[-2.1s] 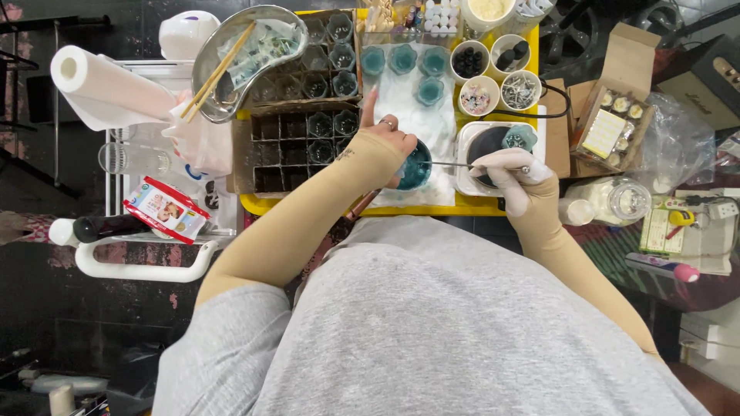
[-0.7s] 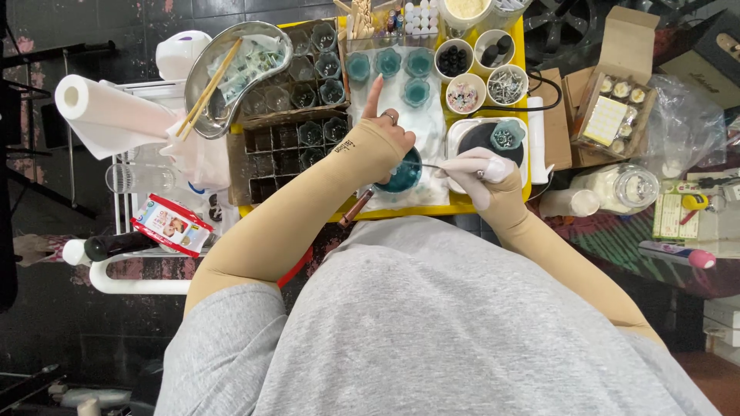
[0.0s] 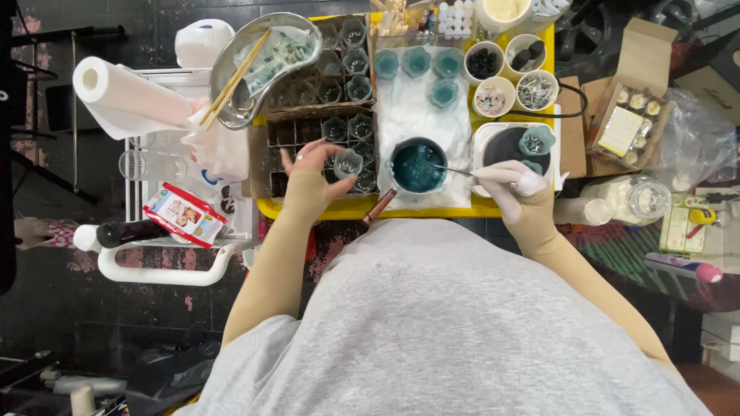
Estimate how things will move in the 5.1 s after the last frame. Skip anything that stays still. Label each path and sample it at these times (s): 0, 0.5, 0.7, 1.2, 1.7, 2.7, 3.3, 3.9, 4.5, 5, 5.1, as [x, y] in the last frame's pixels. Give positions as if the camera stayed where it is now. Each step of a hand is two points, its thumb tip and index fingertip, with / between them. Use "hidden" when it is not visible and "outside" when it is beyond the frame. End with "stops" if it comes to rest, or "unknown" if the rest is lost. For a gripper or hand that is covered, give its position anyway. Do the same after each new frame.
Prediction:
thin metal stirring spoon: [468, 173] [473, 172] [512, 176] [637, 219] [615, 207] [614, 185] [579, 177] [550, 191] [533, 203] [518, 211] [528, 205]
small teal flower-shaped glass: [347, 163] [345, 177] [358, 179] stops
small teal flower-shaped glass: [531, 170] [531, 170] [531, 170] [531, 170] [522, 183] [504, 186] [488, 182] [484, 177] [466, 169] stops
left hand: [354, 181]/[342, 157] [353, 192]/[339, 172] [366, 184]/[353, 162] [527, 213]/[511, 171] [515, 204]/[504, 170] [496, 203]/[495, 173] [483, 196]/[478, 168] [477, 194]/[471, 164] [465, 184]/[451, 163] stops
right hand: [485, 182]/[478, 177] [490, 182]/[482, 176] [537, 183]/[530, 180] [665, 230]/[668, 226] [642, 216]/[638, 215] [657, 191]/[633, 194] [628, 183]/[604, 187] [578, 198]/[566, 203] [560, 215]/[550, 213] [541, 230]/[529, 232] [549, 222]/[536, 224]

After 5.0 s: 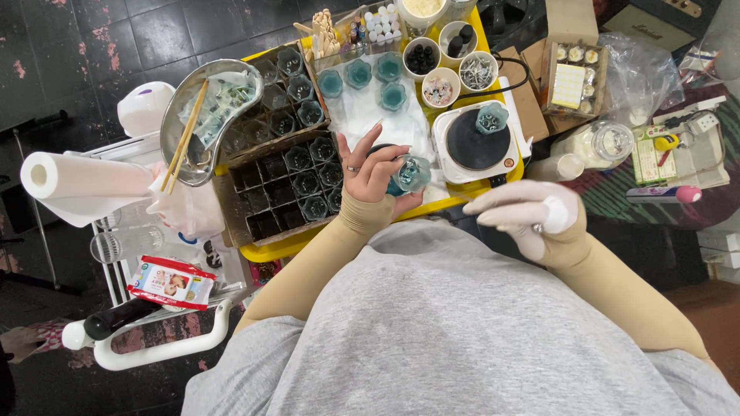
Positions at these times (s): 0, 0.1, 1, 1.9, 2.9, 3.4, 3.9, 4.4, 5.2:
thin metal stirring spoon: [472, 203] [479, 195] [484, 202] [483, 178] [474, 176] [481, 171] [481, 171] [483, 178] [451, 138]
left hand: [419, 188]/[395, 171] [419, 187]/[395, 171] [417, 187]/[397, 173] [418, 189]/[399, 170] [417, 185]/[397, 165] [415, 186]/[399, 168] [415, 184]/[399, 169] [414, 186]/[398, 168] [405, 202]/[424, 166]
right hand: [498, 216]/[488, 221] [504, 206]/[492, 211] [514, 219]/[502, 221] [511, 189]/[506, 193] [497, 185]/[490, 185] [512, 175]/[503, 180] [509, 172]/[504, 179] [512, 183]/[505, 188] [472, 108]/[471, 104]

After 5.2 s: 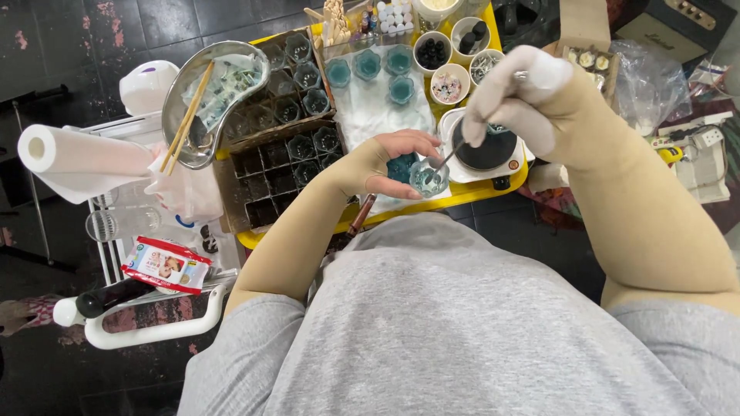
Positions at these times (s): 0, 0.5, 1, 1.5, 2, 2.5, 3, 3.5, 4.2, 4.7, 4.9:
thin metal stirring spoon: [468, 139] [437, 127] [446, 130] [443, 192] [451, 186] [437, 226] [438, 225] [457, 198] [466, 158] [443, 164] [446, 166]
small teal flower-shaped glass: [429, 178] [419, 185] [418, 180] [422, 156] [416, 162] [408, 166] [407, 167] [408, 168] [389, 174] hidden hidden
left hand: [415, 201]/[436, 166] [401, 209]/[427, 176] [404, 204]/[422, 168] [420, 180]/[419, 143] [413, 186]/[413, 148] [406, 187]/[404, 152] [412, 181]/[402, 150] [413, 178]/[401, 155] [398, 195]/[388, 165] [371, 192]/[378, 160] [368, 189]/[377, 159]
right hand: [492, 109]/[492, 105] [447, 104]/[444, 101] [458, 108]/[461, 100] [475, 199]/[450, 213] [486, 202]/[467, 208] [462, 275]/[454, 269] [470, 281]/[456, 274] [491, 241]/[481, 229] [493, 150]/[494, 150] [464, 160]/[463, 158] [466, 163]/[463, 159]

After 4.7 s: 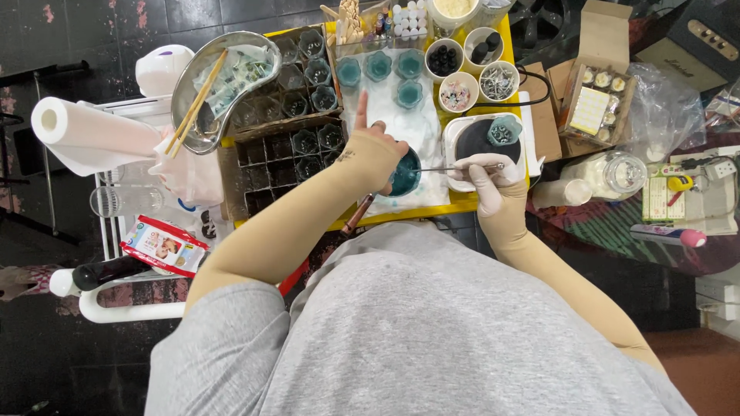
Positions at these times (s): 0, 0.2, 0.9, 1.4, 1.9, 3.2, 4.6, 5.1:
thin metal stirring spoon: [451, 169] [454, 171] [441, 173] [442, 172] [446, 163] [445, 158] [413, 161] [422, 164]
left hand: [377, 190]/[386, 159] [374, 187]/[385, 158] [369, 179]/[392, 157] [370, 186]/[388, 157] [362, 162]/[379, 154] [385, 156]/[386, 165] [268, 144]/[240, 128] [274, 145]/[248, 127]
right hand: [473, 166]/[472, 164] [474, 169]/[472, 165] [460, 180]/[452, 167] [454, 177]/[445, 168] [470, 162]/[463, 150] [471, 154]/[465, 144] [438, 165]/[429, 163] [445, 173]/[437, 165]

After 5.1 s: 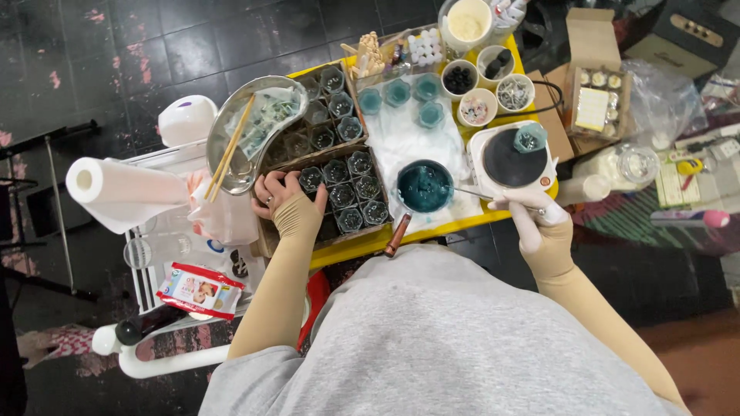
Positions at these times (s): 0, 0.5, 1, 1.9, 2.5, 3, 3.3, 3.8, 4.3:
thin metal stirring spoon: [489, 198] [532, 203] [670, 181] [648, 183] [670, 210] [668, 195] [664, 196] [656, 201] [665, 200]
small teal flower-shaped glass: [310, 179] [330, 192] [359, 210] stops
small teal flower-shaped glass: [530, 139] [530, 139] [530, 139] [499, 180] [509, 193] [522, 190] [514, 190] stops
left hand: [323, 188]/[297, 173] [376, 183]/[358, 158] [498, 194]/[496, 152] [506, 204]/[515, 170] [490, 192]/[532, 201] [538, 220]/[495, 186] [524, 207]/[495, 186] [526, 207]/[502, 182] [525, 211]/[509, 185]
right hand: [514, 205]/[506, 198] [567, 208]/[567, 194] [726, 192]/[733, 182] [695, 184]/[696, 169] [721, 210]/[719, 206] [724, 191]/[712, 189] [720, 191]/[712, 183] [710, 196]/[711, 188] [721, 196]/[718, 193]

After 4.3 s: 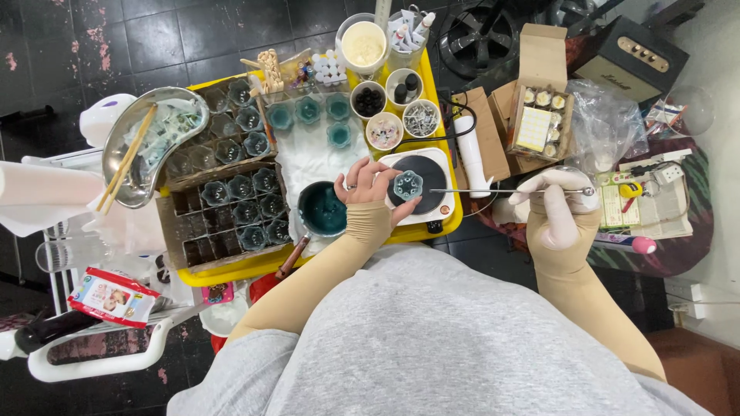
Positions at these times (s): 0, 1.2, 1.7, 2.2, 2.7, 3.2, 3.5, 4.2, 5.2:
thin metal stirring spoon: [509, 191] [370, 241] [361, 245] [362, 245] [358, 249] [374, 239] [381, 243] [392, 246] [404, 230]
small teal flower-shaped glass: [407, 185] [366, 186] [365, 187] [363, 193] [360, 194] [363, 193] stops
left hand: [417, 203]/[400, 178] [371, 202]/[359, 172] [369, 204]/[358, 175] [363, 212]/[357, 181] [366, 211]/[356, 181] [367, 207]/[359, 180] [368, 208]/[356, 178] [372, 213]/[359, 177] [374, 208]/[359, 175]
right hand: [551, 187]/[545, 184] [396, 278]/[354, 272] [383, 285]/[346, 275] [378, 293]/[345, 283] [374, 293]/[340, 285] [400, 279]/[365, 270] [415, 282]/[376, 270] [416, 278]/[390, 275] [422, 256]/[409, 254]

